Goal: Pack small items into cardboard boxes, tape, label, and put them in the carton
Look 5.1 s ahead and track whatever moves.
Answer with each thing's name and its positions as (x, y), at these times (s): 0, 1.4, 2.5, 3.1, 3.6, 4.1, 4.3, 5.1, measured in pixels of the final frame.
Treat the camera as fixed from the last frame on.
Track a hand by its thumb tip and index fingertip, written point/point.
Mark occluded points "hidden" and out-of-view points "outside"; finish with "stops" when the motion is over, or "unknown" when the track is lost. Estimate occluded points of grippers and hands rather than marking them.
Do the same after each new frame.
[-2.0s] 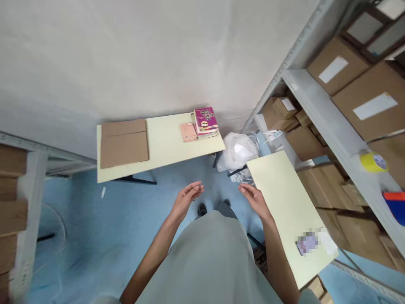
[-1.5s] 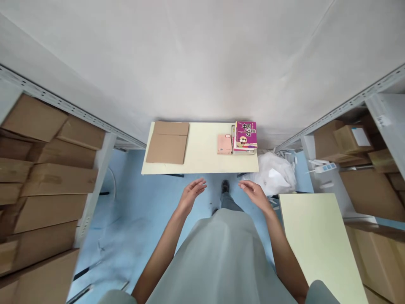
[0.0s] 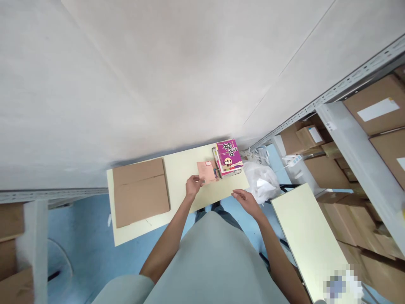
small pink picture booklet: (206, 172) (371, 276) (372, 252) (378, 257) (387, 275) (397, 287) (387, 283) (380, 283)
left hand: (205, 176)/(201, 179) (374, 290)/(363, 277) (379, 250)/(365, 242) (386, 252)/(386, 250) outside/(393, 269) outside/(403, 286) outside outside
right hand: (233, 194)/(231, 192) (385, 300)/(368, 281) (400, 270)/(385, 266) outside/(397, 276) outside outside outside/(400, 300) outside/(387, 293)

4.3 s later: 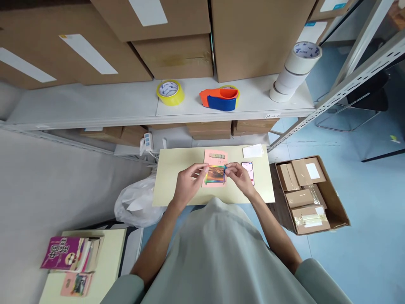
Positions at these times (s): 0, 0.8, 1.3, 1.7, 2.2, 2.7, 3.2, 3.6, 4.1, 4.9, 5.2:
small pink picture booklet: (215, 168) (223, 166) (203, 168) (197, 171) (178, 178) (171, 164) stops
translucent white wrapping sheet: hidden hidden hidden hidden (125, 203) (125, 203) (125, 199) (94, 200) (116, 195) (194, 183) (207, 176)
left hand: (207, 167)/(208, 168) (222, 169)/(221, 167) (212, 165)/(211, 162) (189, 173)/(189, 171) (159, 182)/(162, 178) (139, 196)/(141, 188) (125, 200)/(130, 200) (100, 198)/(106, 197) (115, 187)/(120, 188) (180, 172)/(181, 175) (192, 173)/(191, 176)
right hand: (227, 169)/(226, 168) (231, 167)/(230, 166) (210, 181)/(202, 180) (203, 171)/(202, 172) (176, 177)/(176, 178) (166, 182)/(171, 181) (147, 190)/(150, 190) (111, 203)/(123, 187) (135, 188)/(145, 181) (215, 173)/(221, 177) (225, 170)/(227, 174)

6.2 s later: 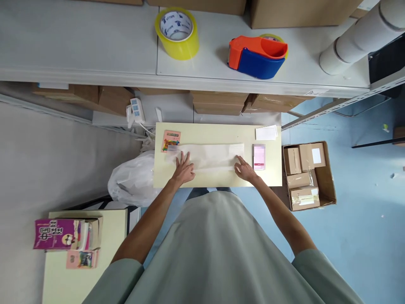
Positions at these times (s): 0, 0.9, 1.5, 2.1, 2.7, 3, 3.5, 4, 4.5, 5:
small pink picture booklet: (171, 142) (171, 142) (171, 142) (171, 142) (171, 142) (171, 142) (171, 142) (162, 140) (150, 138) (224, 156)
translucent white wrapping sheet: (210, 156) (206, 169) (208, 159) (204, 158) stops
left hand: (191, 173)/(191, 172) (172, 160)/(174, 158) (173, 148)/(178, 145) (206, 162)/(203, 150) (199, 163)/(192, 149) (196, 164)/(187, 150) (177, 161)/(169, 149) unknown
right hand: (236, 168)/(235, 168) (246, 158)/(246, 159) (243, 148)/(242, 149) (207, 161)/(208, 151) (222, 162)/(228, 150) (206, 165)/(210, 153) (195, 166)/(199, 153) (172, 167)/(174, 154) (172, 160)/(177, 150) (229, 163)/(228, 164)

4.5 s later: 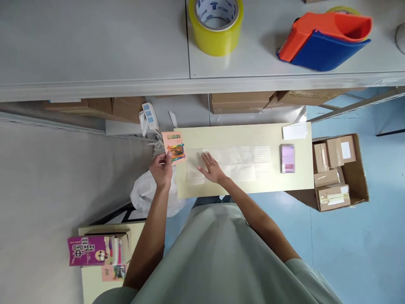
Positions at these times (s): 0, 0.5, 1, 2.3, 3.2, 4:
small pink picture booklet: (174, 147) (251, 159) (247, 161) (246, 161) (246, 156) (240, 163)
translucent white wrapping sheet: (229, 165) (229, 165) (229, 165) (222, 163) stops
left hand: (171, 152)/(172, 156) (247, 163)/(244, 166) (243, 166)/(241, 166) (244, 166)/(241, 163) (255, 164)/(243, 159) (242, 177)/(240, 173)
right hand: (198, 168)/(200, 156) (258, 166)/(255, 167) (258, 167)/(256, 168) (247, 160)/(243, 159) (254, 161)/(244, 158) (242, 153)/(238, 149)

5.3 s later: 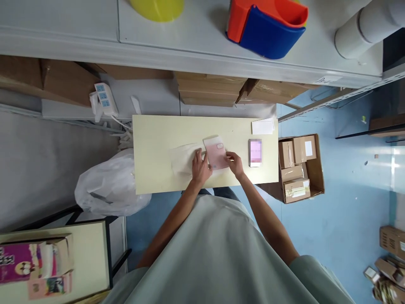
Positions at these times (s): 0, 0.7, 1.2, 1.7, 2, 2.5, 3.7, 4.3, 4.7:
small pink picture booklet: (216, 154) (217, 152) (213, 154) (219, 157) (231, 156) (219, 159) (188, 153) (150, 141) (153, 143)
translucent white wrapping sheet: (204, 157) (211, 155) (210, 156) (216, 157) (229, 156) (219, 159) (188, 153) (150, 141) (153, 143)
left hand: (209, 165)/(208, 152) (209, 167)/(207, 150) (206, 168)/(205, 153) (213, 167)/(213, 152) (223, 166)/(224, 152) (205, 167)/(205, 155) (177, 162)/(180, 152) (138, 150)/(141, 140) (128, 167)/(131, 157)
right hand: (224, 156)/(225, 153) (217, 162)/(214, 157) (215, 161)/(214, 157) (229, 160)/(227, 158) (241, 160)/(239, 158) (216, 169)/(213, 167) (200, 158)/(197, 155) (163, 145)/(160, 142) (171, 157)/(168, 152)

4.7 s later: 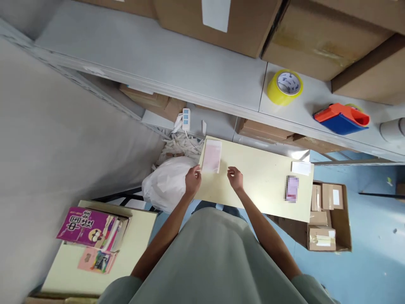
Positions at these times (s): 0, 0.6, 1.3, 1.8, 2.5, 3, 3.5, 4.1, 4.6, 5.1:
flattened brown cardboard box: hidden outside outside outside outside outside outside outside outside (273, 226)
left hand: (198, 172)/(200, 165) (181, 253)/(182, 239) outside outside outside outside outside unknown
right hand: (229, 173)/(226, 168) (225, 209)/(221, 204) outside/(163, 299) outside outside outside outside outside outside (305, 237)/(298, 221)

